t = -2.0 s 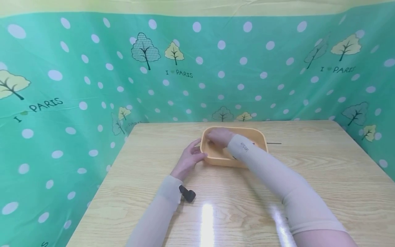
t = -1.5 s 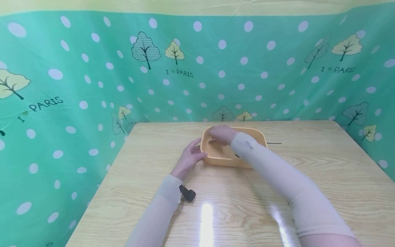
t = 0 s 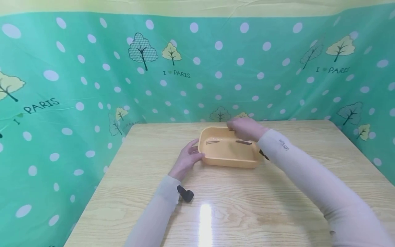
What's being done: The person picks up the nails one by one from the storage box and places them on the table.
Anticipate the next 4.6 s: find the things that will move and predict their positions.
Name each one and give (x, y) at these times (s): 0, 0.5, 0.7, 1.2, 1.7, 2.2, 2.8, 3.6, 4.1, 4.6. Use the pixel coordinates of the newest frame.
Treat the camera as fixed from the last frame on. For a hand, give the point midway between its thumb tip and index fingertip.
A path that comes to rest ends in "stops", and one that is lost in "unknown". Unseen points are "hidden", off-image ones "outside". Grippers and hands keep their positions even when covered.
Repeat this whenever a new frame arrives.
thin dark metal nail: (231, 130) (242, 132) (247, 133) (257, 134) (263, 136) (268, 139) (268, 145) (268, 146) stops
right hand: (232, 132) (243, 134) (247, 135) (257, 136) (264, 139) (268, 141) (266, 148) (266, 148) (266, 147) (267, 141)

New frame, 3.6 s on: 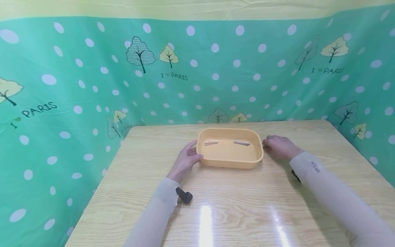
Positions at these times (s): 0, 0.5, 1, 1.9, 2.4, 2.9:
right hand: (264, 148) (264, 148) (265, 142) (250, 133) (240, 130) (229, 131)

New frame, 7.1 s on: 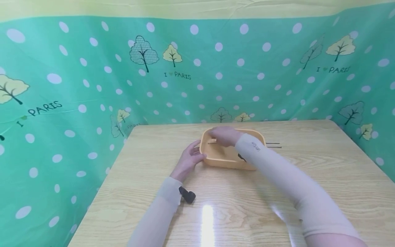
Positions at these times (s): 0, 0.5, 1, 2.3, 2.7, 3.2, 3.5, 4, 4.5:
thin dark metal nail: hidden hidden (227, 134) (251, 136) (257, 137) (266, 138) (271, 140) (271, 145) (272, 150)
right hand: (210, 141) (219, 137) (226, 136) (252, 138) (258, 140) (267, 141) (272, 142) (270, 149) (271, 151)

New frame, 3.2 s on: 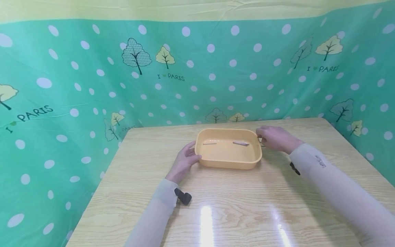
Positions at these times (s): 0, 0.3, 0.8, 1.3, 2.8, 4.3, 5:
thin dark metal nail: (260, 137) (264, 139) (265, 144) (266, 149) (266, 149) hidden hidden
right hand: (260, 140) (266, 141) (264, 148) (265, 150) (266, 143) (238, 134) (221, 135)

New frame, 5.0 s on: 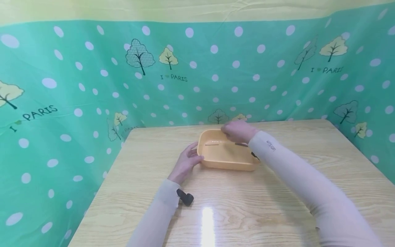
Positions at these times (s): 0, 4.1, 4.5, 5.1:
thin dark metal nail: (212, 145) hidden (218, 135) (226, 134)
right hand: (224, 136) (210, 141) (214, 137) (226, 135)

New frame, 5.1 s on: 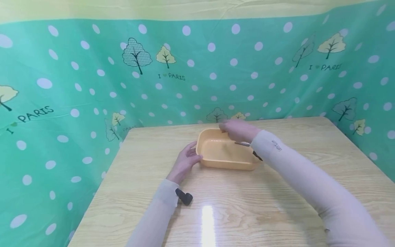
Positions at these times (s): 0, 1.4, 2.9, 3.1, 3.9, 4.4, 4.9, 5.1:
thin dark metal nail: (224, 132) (252, 135) (269, 148) (269, 150) stops
right hand: (225, 134) (253, 137) (271, 150) (268, 152) (268, 154) (269, 153) (267, 146) (265, 144)

